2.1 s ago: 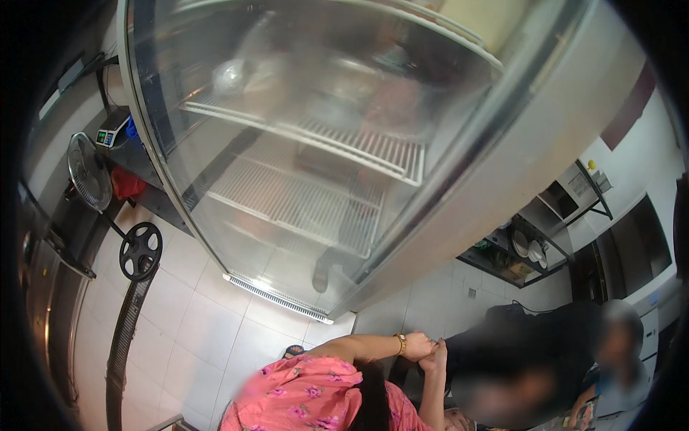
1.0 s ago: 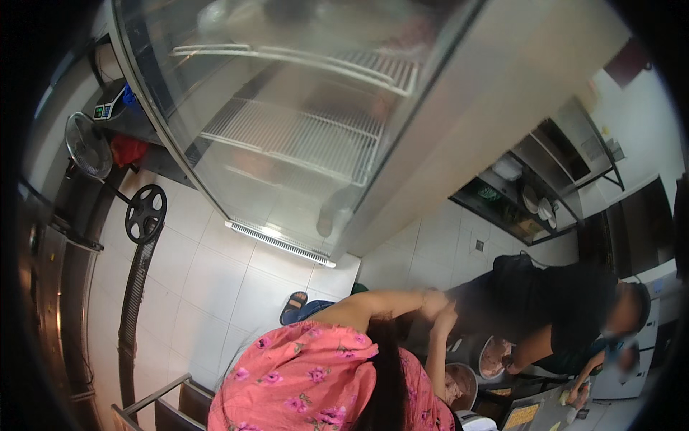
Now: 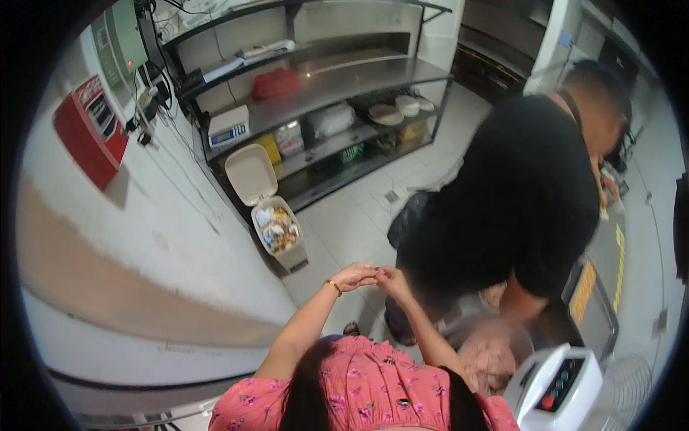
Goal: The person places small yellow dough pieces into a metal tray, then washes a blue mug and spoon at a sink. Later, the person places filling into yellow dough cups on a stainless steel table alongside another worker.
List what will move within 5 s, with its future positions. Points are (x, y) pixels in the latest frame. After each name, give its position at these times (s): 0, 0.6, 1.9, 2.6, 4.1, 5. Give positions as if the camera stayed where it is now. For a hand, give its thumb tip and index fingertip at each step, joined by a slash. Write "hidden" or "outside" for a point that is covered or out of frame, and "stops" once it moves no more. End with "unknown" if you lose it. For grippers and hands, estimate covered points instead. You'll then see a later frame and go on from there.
left hand: (377, 269)/(381, 272) (348, 189)/(353, 190) (453, 134)/(459, 140) (521, 174)/(521, 173) (568, 248)/(568, 248) (575, 222)/(577, 224)
right hand: (378, 275)/(376, 276) (349, 192)/(348, 194) (440, 133)/(446, 119) (518, 171)/(521, 174) (579, 249)/(570, 252) (593, 217)/(593, 217)

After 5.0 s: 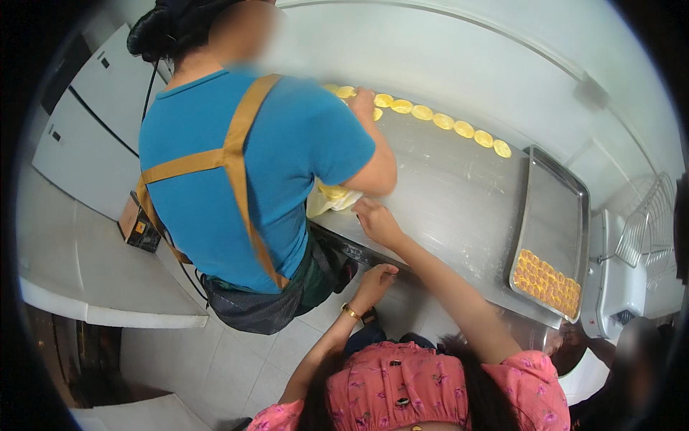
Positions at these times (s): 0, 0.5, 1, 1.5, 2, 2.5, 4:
small stack of yellow dough wrappers: hidden hidden (334, 184) (349, 174) (388, 205) (406, 212) (379, 256)
left hand: (391, 278)/(393, 270) (353, 272)/(357, 266) (351, 250)/(355, 243) (343, 223)/(348, 216) (375, 217)/(385, 214) (395, 219)/(403, 218) (358, 255)/(362, 249)
right hand: (362, 216)/(357, 212) (334, 200)/(334, 182) (338, 202)/(339, 196) (354, 176)/(358, 172) (391, 227)/(389, 221) (411, 229)/(408, 223) (465, 162)/(469, 155)

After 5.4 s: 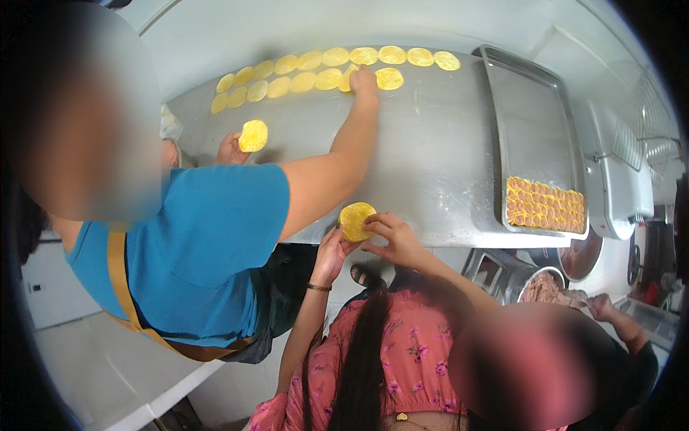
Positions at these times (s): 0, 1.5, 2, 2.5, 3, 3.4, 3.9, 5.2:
small stack of yellow dough wrappers: (357, 222) (359, 228) (355, 235) (357, 227) (358, 215) (358, 218) (358, 218) (298, 258)
round yellow dough wrapper: hidden (453, 106) (442, 84) stops
round yellow dough wrapper: hidden hidden hidden hidden hidden (369, 213) (368, 211) (225, 104)
left hand: (338, 227)/(351, 222) (349, 235)/(350, 225) (345, 243)/(346, 233) (346, 234)/(349, 225) (358, 227)/(359, 215) (362, 231)/(360, 217) (364, 231)/(361, 216) (289, 275)/(286, 261)
right hand: (370, 243)/(371, 233) (464, 107)/(467, 99) (445, 99)/(443, 89) (423, 154)/(424, 143) (372, 230)/(373, 220) (378, 230)/(374, 224) (378, 224)/(376, 223) (226, 108)/(230, 89)

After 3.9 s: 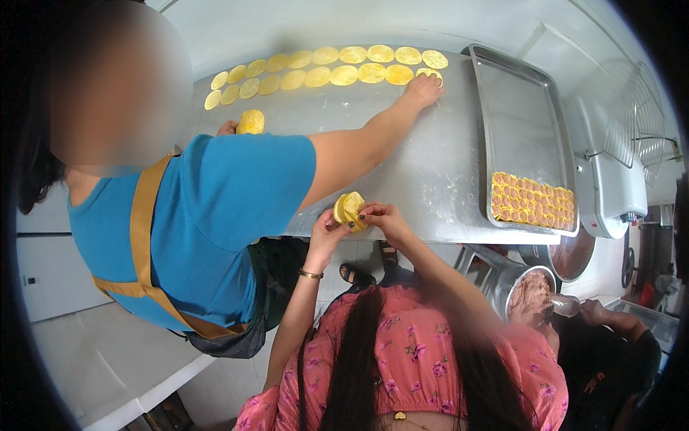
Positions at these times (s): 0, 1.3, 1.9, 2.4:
small stack of yellow dough wrappers: (343, 211) (285, 250) (260, 262) (253, 254)
round yellow dough wrapper: (353, 205) (219, 101) (220, 119) (206, 120)
left hand: (349, 224)/(346, 210) (276, 267)/(273, 254) (252, 279)/(250, 267) (251, 272)/(249, 260)
right hand: (363, 218)/(361, 217) (219, 105)/(224, 86) (229, 132)/(224, 121) (210, 141)/(208, 129)

